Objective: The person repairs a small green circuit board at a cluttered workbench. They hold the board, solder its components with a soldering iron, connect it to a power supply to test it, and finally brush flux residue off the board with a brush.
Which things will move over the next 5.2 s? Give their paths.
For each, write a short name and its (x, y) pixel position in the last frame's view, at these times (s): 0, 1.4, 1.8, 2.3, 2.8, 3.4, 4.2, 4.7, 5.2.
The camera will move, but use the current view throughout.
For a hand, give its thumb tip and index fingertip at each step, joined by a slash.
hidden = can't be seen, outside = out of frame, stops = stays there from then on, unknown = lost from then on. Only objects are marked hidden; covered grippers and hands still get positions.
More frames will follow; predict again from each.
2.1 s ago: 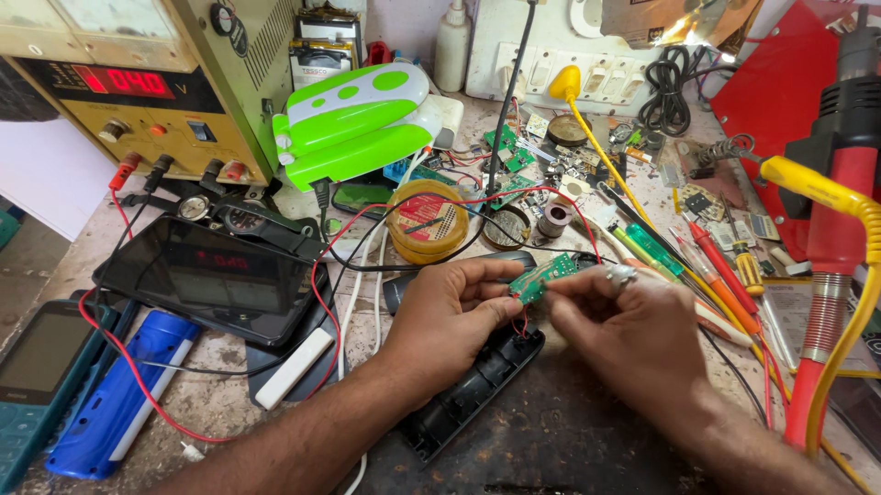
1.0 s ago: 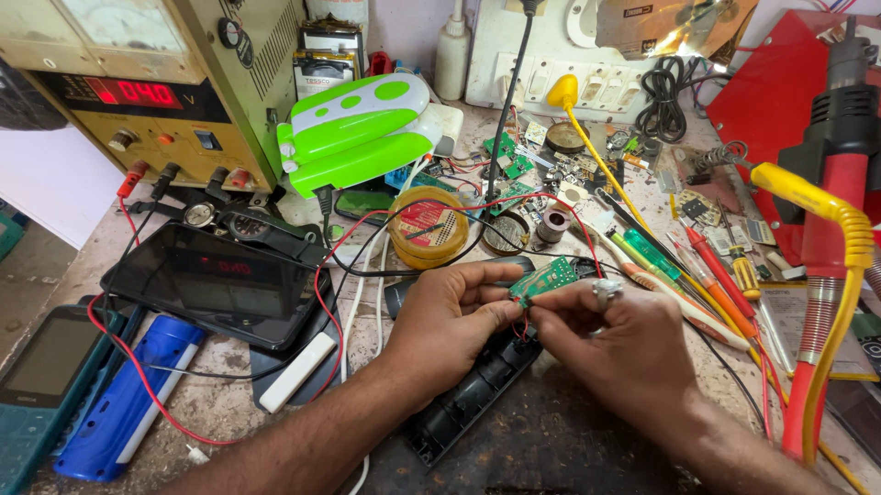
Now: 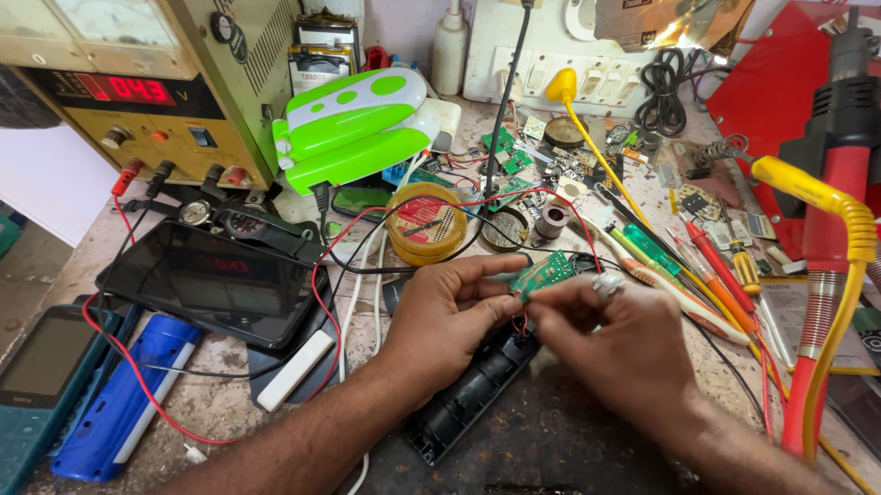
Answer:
small green circuit board: (542, 276) (536, 278) (536, 277) (533, 278) (534, 278) (542, 278) (538, 306) (516, 322) (522, 328)
open black plastic casing: (471, 395) (471, 395) (471, 395) (471, 395) (471, 395) (471, 395) (490, 295) (396, 334) (396, 334)
small grey motor: hidden hidden hidden hidden hidden (542, 304) (517, 331) (526, 347) (541, 374)
left hand: (515, 304)/(525, 266) (511, 311)/(518, 281) (512, 309)/(519, 280) (510, 308)/(517, 279) (507, 311)/(516, 281) (513, 306)/(521, 267) (487, 296)/(478, 274) (537, 362)/(517, 277) (533, 360)/(524, 283)
right hand: (543, 315)/(541, 302) (540, 317)/(536, 306) (541, 316)/(537, 307) (538, 316)/(536, 306) (533, 322)/(531, 313) (597, 255)/(597, 250) (553, 292)/(550, 287) (551, 316)/(546, 313) (576, 305)/(580, 303)

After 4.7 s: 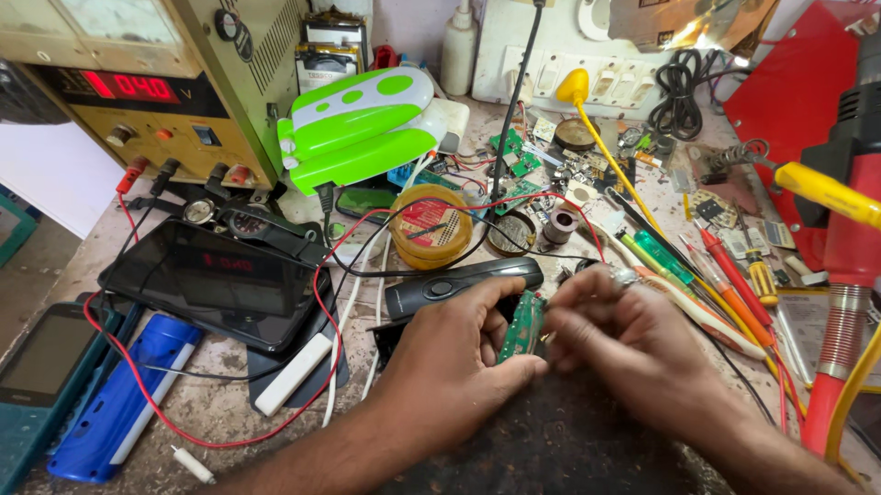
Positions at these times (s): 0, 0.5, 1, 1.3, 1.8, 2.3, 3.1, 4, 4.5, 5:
small grey motor: (534, 363) (549, 396) stops
right hand: (558, 321)/(553, 318) (584, 312)/(588, 309) (574, 312)/(575, 288) (563, 312)/(566, 295) (565, 313)/(562, 297) (563, 309)/(568, 296) (564, 313)/(565, 296) (563, 311)/(562, 294) (563, 312)/(564, 296) (562, 317)/(562, 302)

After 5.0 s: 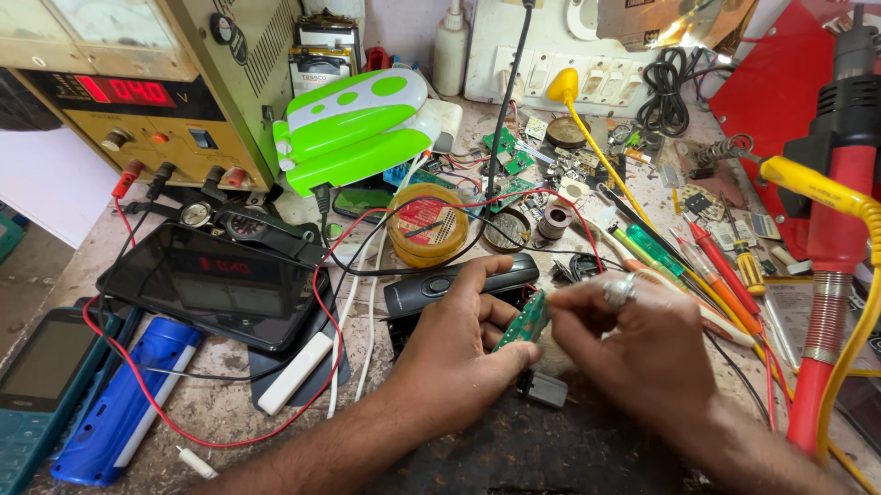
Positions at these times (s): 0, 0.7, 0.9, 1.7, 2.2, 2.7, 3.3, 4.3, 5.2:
left hand: (531, 352)/(509, 267) (533, 351)/(508, 267) (532, 351)/(510, 267) (532, 350)/(508, 265) (531, 349)/(507, 265) (542, 357)/(516, 262) (539, 363)/(520, 259) (539, 363)/(517, 251) (540, 362)/(517, 252)
right hand: (557, 312)/(557, 297) (548, 318)/(549, 306) (552, 317)/(553, 303) (554, 309)/(554, 293) (561, 303)/(561, 286) (559, 305)/(559, 288) (560, 315)/(559, 298) (546, 330)/(545, 318) (544, 327)/(543, 316)

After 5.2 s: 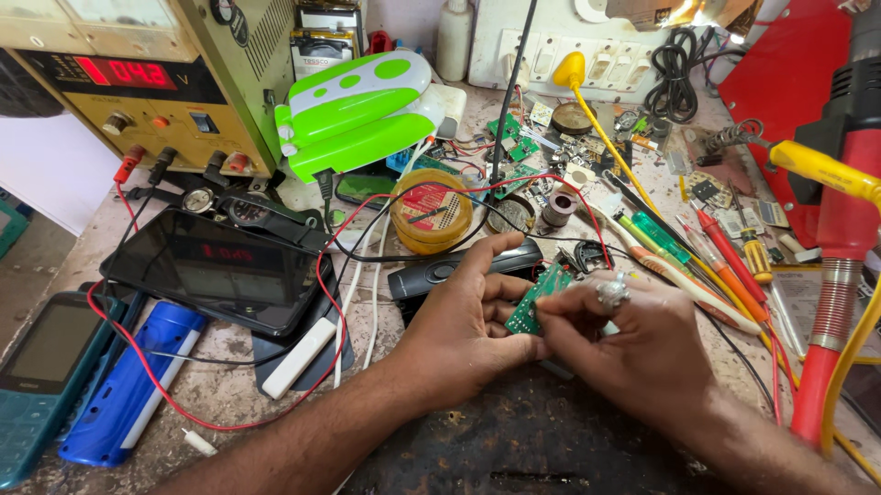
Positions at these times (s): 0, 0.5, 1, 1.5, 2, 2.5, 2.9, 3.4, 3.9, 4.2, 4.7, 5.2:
right hand: (547, 315)/(546, 305) (547, 312)/(547, 301) (554, 308)/(554, 298) (557, 308)/(559, 298) (547, 316)/(548, 305) (545, 314)/(544, 302) (545, 311)/(546, 301) (543, 313)/(541, 298) (570, 299)/(570, 283) (560, 303)/(559, 290) (550, 311)/(550, 298) (553, 310)/(553, 299)

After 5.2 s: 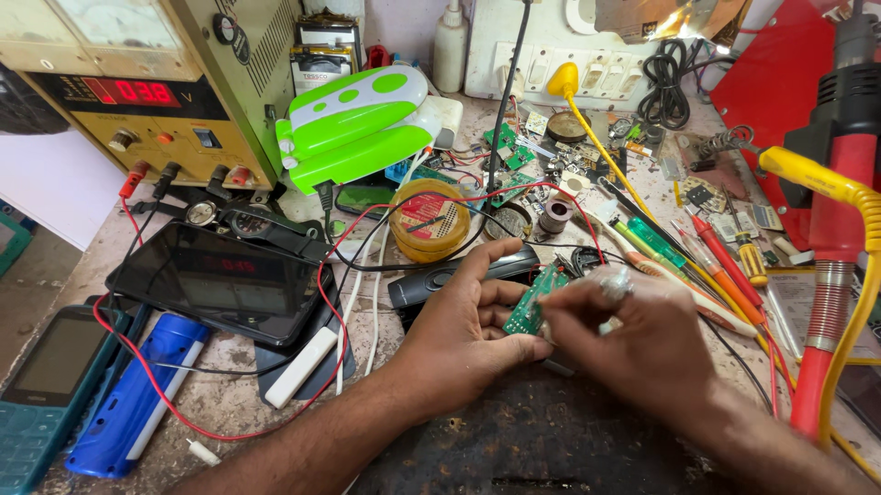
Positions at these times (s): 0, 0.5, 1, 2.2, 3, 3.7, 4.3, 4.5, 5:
left hand: (538, 351)/(522, 247) (538, 350)/(519, 246) (538, 349)/(517, 246) (540, 353)/(520, 249) (544, 356)/(522, 249) (545, 358)/(545, 273) stops
right hand: (552, 316)/(552, 305) (564, 308)/(563, 296) (566, 304)/(563, 289) (579, 293)/(579, 278) (585, 281)/(586, 270) (571, 289)/(574, 275) stops

